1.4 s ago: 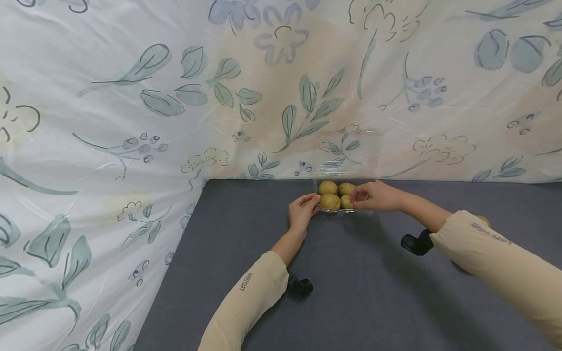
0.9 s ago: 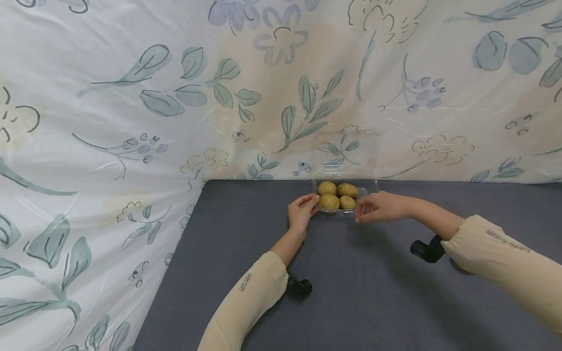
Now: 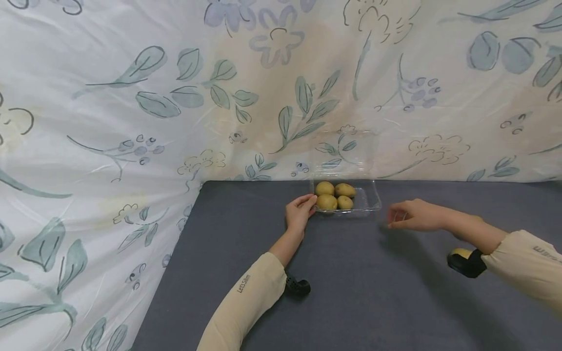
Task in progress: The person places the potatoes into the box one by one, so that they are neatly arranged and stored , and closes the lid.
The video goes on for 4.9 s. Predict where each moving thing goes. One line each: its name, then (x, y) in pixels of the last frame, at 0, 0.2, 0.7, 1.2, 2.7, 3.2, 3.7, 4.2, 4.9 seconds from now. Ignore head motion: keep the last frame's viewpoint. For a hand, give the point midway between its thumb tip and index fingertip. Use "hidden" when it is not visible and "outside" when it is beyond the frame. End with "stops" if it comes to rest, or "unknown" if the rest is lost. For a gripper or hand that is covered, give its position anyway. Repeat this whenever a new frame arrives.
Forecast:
yellow potato: (470, 230) (470, 230) (470, 230) (470, 230) hidden (455, 218) (421, 203) (401, 195) (370, 189)
right hand: (391, 227) (401, 228) (422, 225) (446, 222) unknown

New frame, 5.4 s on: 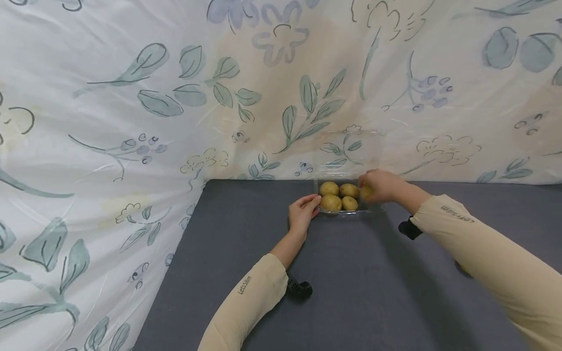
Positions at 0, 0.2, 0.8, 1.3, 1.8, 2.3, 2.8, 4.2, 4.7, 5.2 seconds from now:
right hand: (366, 196) (365, 195) (364, 194) (363, 195) (365, 191) (370, 189) (376, 212) (418, 236) (446, 248) (460, 255)

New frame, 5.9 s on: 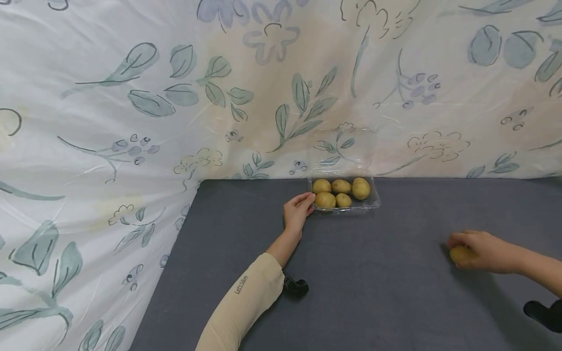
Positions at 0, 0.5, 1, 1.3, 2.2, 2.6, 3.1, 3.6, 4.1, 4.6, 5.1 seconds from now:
yellow potato: (464, 255) (464, 255) (462, 250) (457, 246) (397, 216) (376, 204) (360, 196) (358, 198) stops
right hand: (454, 259) (453, 259) (452, 253) (447, 250) (390, 219) (369, 207) (356, 196) stops

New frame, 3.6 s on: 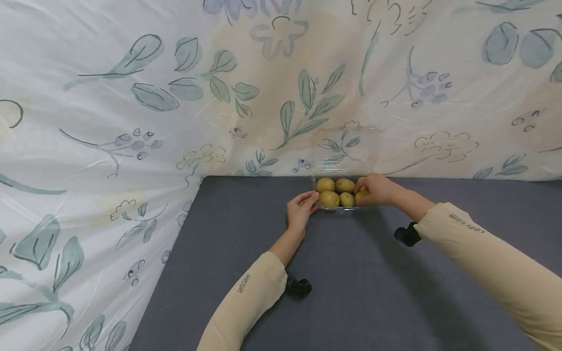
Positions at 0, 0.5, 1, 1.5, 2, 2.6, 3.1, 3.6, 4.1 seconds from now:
left hand: (320, 192) (320, 192) (320, 192) (320, 192) (320, 192) (311, 184) (309, 150) (314, 139) (314, 158)
right hand: (360, 199) (358, 201) (359, 199) (359, 199) (361, 202) (373, 178) (388, 153) (384, 140) (392, 157)

